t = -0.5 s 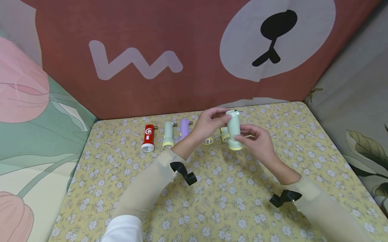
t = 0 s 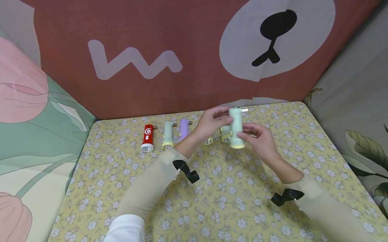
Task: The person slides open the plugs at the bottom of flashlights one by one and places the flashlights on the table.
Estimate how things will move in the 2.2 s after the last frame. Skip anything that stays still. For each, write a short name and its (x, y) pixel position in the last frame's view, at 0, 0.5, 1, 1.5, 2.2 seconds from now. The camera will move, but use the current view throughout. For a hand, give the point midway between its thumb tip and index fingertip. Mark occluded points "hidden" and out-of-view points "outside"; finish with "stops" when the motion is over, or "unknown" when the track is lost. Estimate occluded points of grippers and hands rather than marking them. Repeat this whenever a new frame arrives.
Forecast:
pale green flashlight with yellow rim: (236, 128) (240, 125) (243, 121) (245, 118) (245, 118)
left hand: (234, 114) (238, 111) (240, 107) (244, 104) (243, 106)
right hand: (240, 130) (244, 126) (248, 122) (250, 118) (250, 117)

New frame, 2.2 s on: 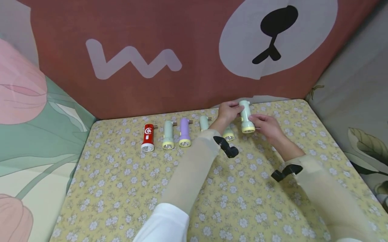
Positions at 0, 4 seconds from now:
pale green flashlight with yellow rim: (246, 117) (246, 127)
right hand: (251, 116) (251, 124)

